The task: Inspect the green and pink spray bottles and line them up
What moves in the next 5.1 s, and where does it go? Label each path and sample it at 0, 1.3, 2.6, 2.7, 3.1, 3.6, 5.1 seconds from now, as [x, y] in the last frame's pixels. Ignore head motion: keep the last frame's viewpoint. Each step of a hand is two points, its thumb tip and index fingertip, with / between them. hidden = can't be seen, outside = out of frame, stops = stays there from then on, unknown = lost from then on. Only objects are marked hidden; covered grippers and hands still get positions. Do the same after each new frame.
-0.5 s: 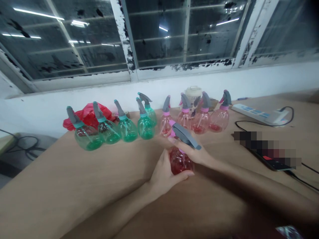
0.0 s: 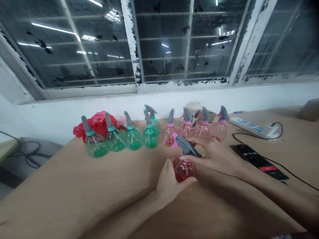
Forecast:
pink spray bottle: [184, 163] [165, 119] [166, 122] stops
green spray bottle: [95, 143] [95, 143] [87, 163] [87, 164] [85, 165] [84, 165] hidden
green spray bottle: [115, 138] [115, 138] [115, 138] [115, 140] [116, 140] [103, 148] [103, 148]
green spray bottle: [133, 136] [133, 136] [133, 136] [133, 136] [133, 136] [130, 138] [121, 138]
left hand: [194, 180]/[179, 157] [139, 171]/[138, 166] unknown
right hand: [187, 158]/[184, 147] [160, 109]/[162, 107] [113, 142]/[114, 132] [108, 141]/[111, 130] [103, 135]/[113, 134] [111, 138]/[117, 134] [145, 135]/[152, 129]

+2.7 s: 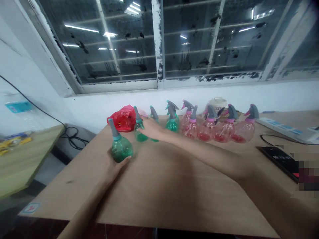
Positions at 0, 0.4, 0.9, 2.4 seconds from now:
green spray bottle: [141, 129] [141, 129] [135, 135] [135, 135]
green spray bottle: [155, 125] [155, 125] [155, 129] [146, 128]
right hand: [140, 129]/[141, 120] [132, 124]/[139, 124] [141, 126]/[145, 123] [170, 126]/[175, 122]

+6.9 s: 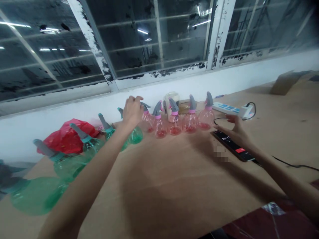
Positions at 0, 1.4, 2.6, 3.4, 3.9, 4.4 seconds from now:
pink spray bottle: [146, 120] [147, 122] [144, 125] [146, 127] stops
pink spray bottle: [160, 125] [158, 127] [164, 134] [168, 140] [164, 156] [166, 156]
left hand: [142, 106]/[141, 100] [142, 112]/[144, 113] [140, 112]/[140, 117] [150, 121]/[149, 112] unknown
right hand: [216, 126]/[226, 116] [154, 120]/[160, 116] [160, 126]/[165, 121] [165, 133]/[163, 132] [154, 149]/[154, 133] unknown

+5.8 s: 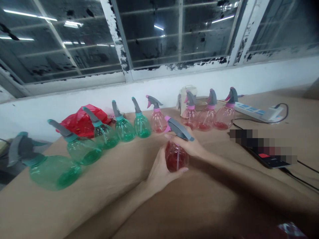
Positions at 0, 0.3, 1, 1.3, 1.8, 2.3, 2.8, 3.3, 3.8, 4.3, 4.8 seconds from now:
left hand: [185, 169]/[170, 142] [185, 168]/[170, 142] [189, 174]/[174, 143] [187, 172]/[174, 144] [188, 173]/[174, 143] [189, 174]/[174, 144] [191, 177]/[176, 146] [190, 176]/[174, 146] [189, 176]/[176, 145] stops
right hand: [167, 137]/[168, 134] [167, 137]/[167, 131] [169, 135]/[173, 136] [169, 136]/[172, 137] [172, 136]/[175, 135] [167, 136]/[174, 138] [170, 136]/[171, 138] [170, 138]/[168, 135] [167, 138]/[170, 141] [169, 137]/[169, 134] [169, 138]/[171, 137]

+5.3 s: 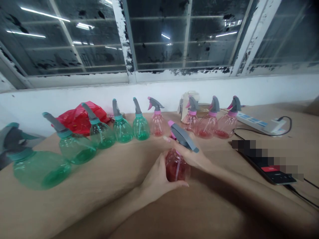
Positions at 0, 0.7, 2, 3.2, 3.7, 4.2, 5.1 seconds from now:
pink spray bottle: [177, 161] [175, 159] [172, 125] [173, 119] stops
pink spray bottle: [191, 121] [191, 121] [191, 121] [189, 121] [181, 159] [183, 167] [179, 159]
left hand: [187, 186]/[175, 149] [185, 182]/[169, 147] [176, 175]/[170, 152] [175, 174]/[172, 152] [184, 181]/[170, 149] [188, 191]/[181, 158] [183, 181]/[175, 152]
right hand: [167, 140]/[172, 143] [167, 154]/[171, 142] [167, 128]/[180, 120] [187, 117]/[196, 114] [181, 165]/[185, 154] [175, 153]/[173, 145] [168, 142]/[165, 136]

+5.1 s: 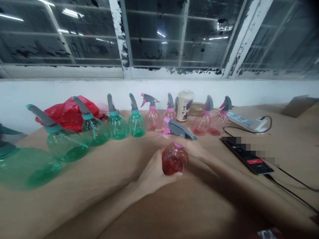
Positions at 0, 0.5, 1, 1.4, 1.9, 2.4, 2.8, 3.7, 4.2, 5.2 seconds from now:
left hand: [179, 175]/[171, 147] [182, 179]/[173, 147] [183, 181]/[175, 149] [182, 180]/[173, 147] [182, 179]/[172, 148] [183, 180]/[173, 148] [183, 179]/[172, 147] stops

